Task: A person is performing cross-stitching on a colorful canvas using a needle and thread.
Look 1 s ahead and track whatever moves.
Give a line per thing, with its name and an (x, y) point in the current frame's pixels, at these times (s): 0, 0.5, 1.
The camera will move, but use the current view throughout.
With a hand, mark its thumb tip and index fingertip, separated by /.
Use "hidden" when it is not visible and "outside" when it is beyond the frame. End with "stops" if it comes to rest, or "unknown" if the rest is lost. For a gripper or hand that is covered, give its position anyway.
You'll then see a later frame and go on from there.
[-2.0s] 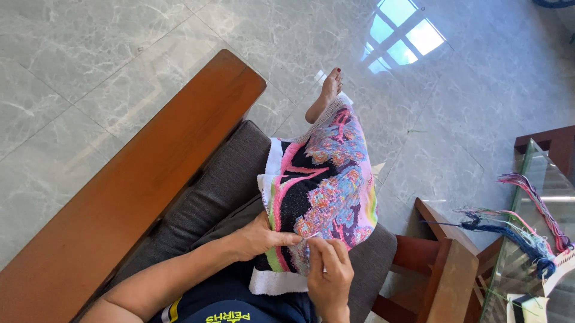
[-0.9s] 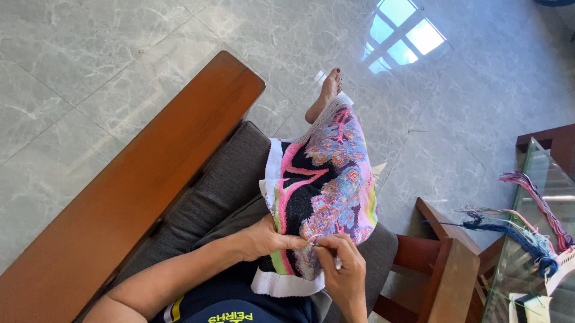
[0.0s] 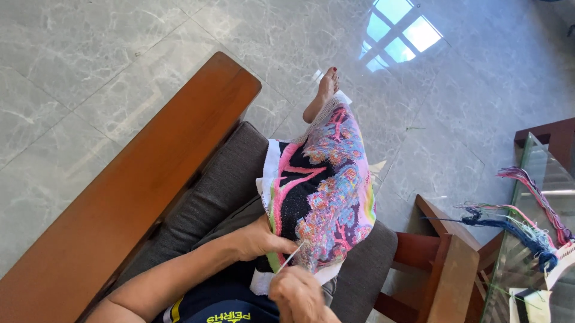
needle with pale pink thread: (282, 266) (307, 250) (308, 243)
left hand: (298, 251)/(306, 227) (303, 243)/(302, 206) (304, 244)/(302, 208)
right hand: (278, 296)/(274, 296) (308, 258)/(309, 255) (314, 250)/(315, 241)

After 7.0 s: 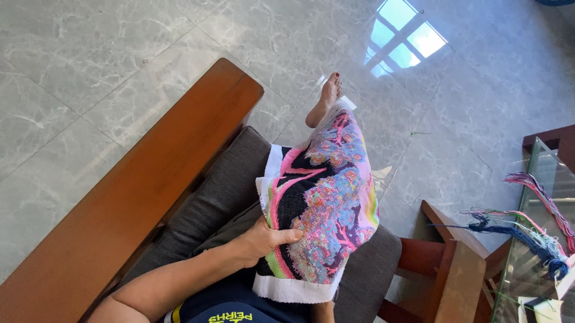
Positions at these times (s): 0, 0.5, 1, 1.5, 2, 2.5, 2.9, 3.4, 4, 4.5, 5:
needle with pale pink thread: hidden hidden hidden (300, 238) (311, 239) (341, 232) (307, 236) (306, 235) (306, 236) (306, 236) (311, 239)
left hand: (302, 234)/(303, 208) (303, 241)/(302, 209) (298, 248)/(298, 207) (296, 243)/(297, 216) (294, 222)/(297, 213) (299, 240)/(293, 202) (300, 239)/(295, 208) (299, 237)/(298, 210) (301, 237)/(298, 211) (302, 237)/(305, 219) (302, 241)/(303, 211)

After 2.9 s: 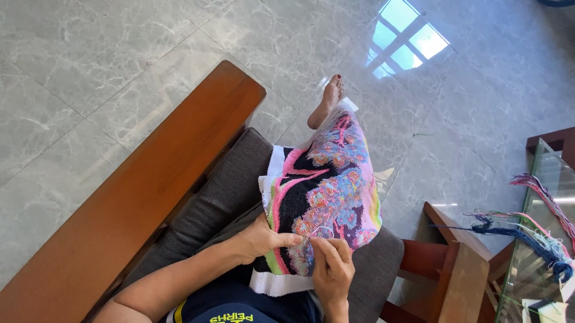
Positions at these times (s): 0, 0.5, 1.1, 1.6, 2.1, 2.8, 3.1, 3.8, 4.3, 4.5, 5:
colorful cross-stitch canvas: (321, 201) (321, 200) (321, 199) (322, 199) (322, 201) (321, 199) (331, 187) (337, 182) (338, 184) (337, 183) (331, 183)
needle with pale pink thread: (309, 236) (308, 235) (308, 236) (309, 236) (313, 239) hidden hidden hidden hidden (315, 209) (307, 203)
left hand: (302, 239)/(297, 208) (302, 237)/(300, 210) (303, 237)/(300, 211) (304, 237)/(307, 219) (305, 241)/(305, 212) (303, 225)/(305, 211) (303, 213)/(304, 205) (308, 204)/(310, 198) (308, 203)/(306, 192) (310, 199)/(309, 191) (306, 197)/(307, 198)
right hand: (315, 244)/(315, 237) (315, 245)/(313, 235) (315, 244)/(312, 236) (314, 239)/(312, 236) (318, 240)/(317, 240) (316, 236)/(314, 216) (316, 221)/(309, 206) (323, 207)/(321, 187) (328, 208)/(328, 197) (318, 215)/(318, 208) (308, 208)/(308, 203)

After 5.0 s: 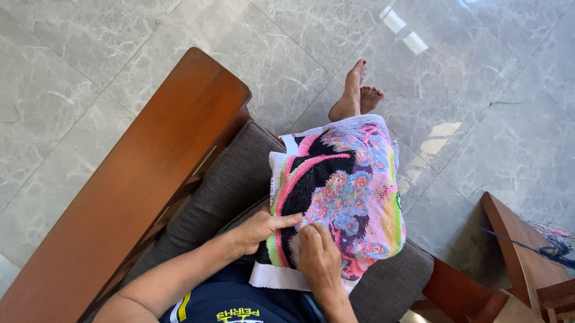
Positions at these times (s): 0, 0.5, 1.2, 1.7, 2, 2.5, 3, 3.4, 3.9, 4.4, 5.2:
needle with pale pink thread: (302, 226) (305, 236) (332, 257) (329, 255) (312, 277) (318, 245) (313, 243) stops
left hand: (301, 219)/(305, 215) (301, 219)/(306, 219) (298, 216)/(303, 219) (306, 238)/(305, 211) (306, 235)/(304, 215) (307, 240)/(304, 220) stops
right hand: (302, 232)/(303, 227) (303, 242)/(305, 241) (358, 269)/(355, 268) (341, 268)/(339, 272) (321, 293)/(326, 309) (325, 251)/(323, 245) (322, 251)/(319, 243) (320, 247)/(318, 238) (322, 247)/(317, 237) (320, 242)/(317, 239) (321, 240)/(319, 237)

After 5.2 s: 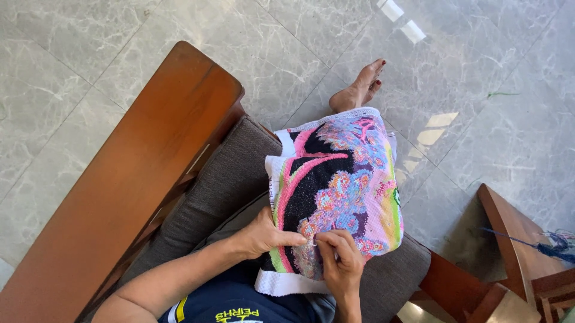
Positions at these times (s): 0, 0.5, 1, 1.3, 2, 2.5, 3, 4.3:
needle with pale pink thread: (314, 240) (315, 240) (317, 246) (333, 277) (314, 239) (313, 240) (313, 238) (314, 243)
right hand: (320, 239)/(318, 236) (321, 242)/(318, 237) (319, 253)/(318, 259) (351, 288)/(356, 301) (321, 249)/(319, 241) (319, 249)/(317, 239) (321, 246)/(317, 243) (321, 245)/(319, 245)

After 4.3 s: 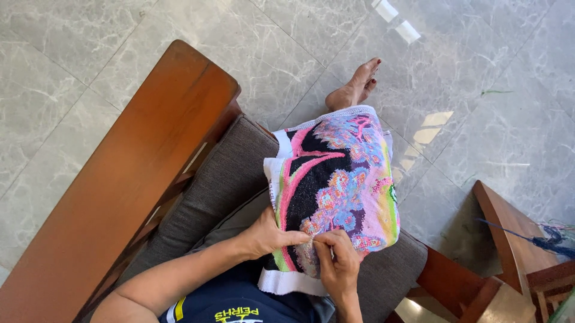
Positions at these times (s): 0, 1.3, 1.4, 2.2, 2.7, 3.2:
needle with pale pink thread: (312, 239) (306, 271) (311, 266) (310, 244) (302, 237) (318, 257)
left hand: (308, 238)/(305, 213) (306, 239)/(305, 215) (306, 241)/(305, 214) (305, 241)/(303, 216) (302, 240)/(289, 232) (303, 241)/(299, 233)
right hand: (319, 240)/(317, 241) (314, 292)/(313, 300) (319, 271)/(319, 275) (316, 249)/(315, 241) (311, 243)/(307, 236) (316, 266)/(317, 267)

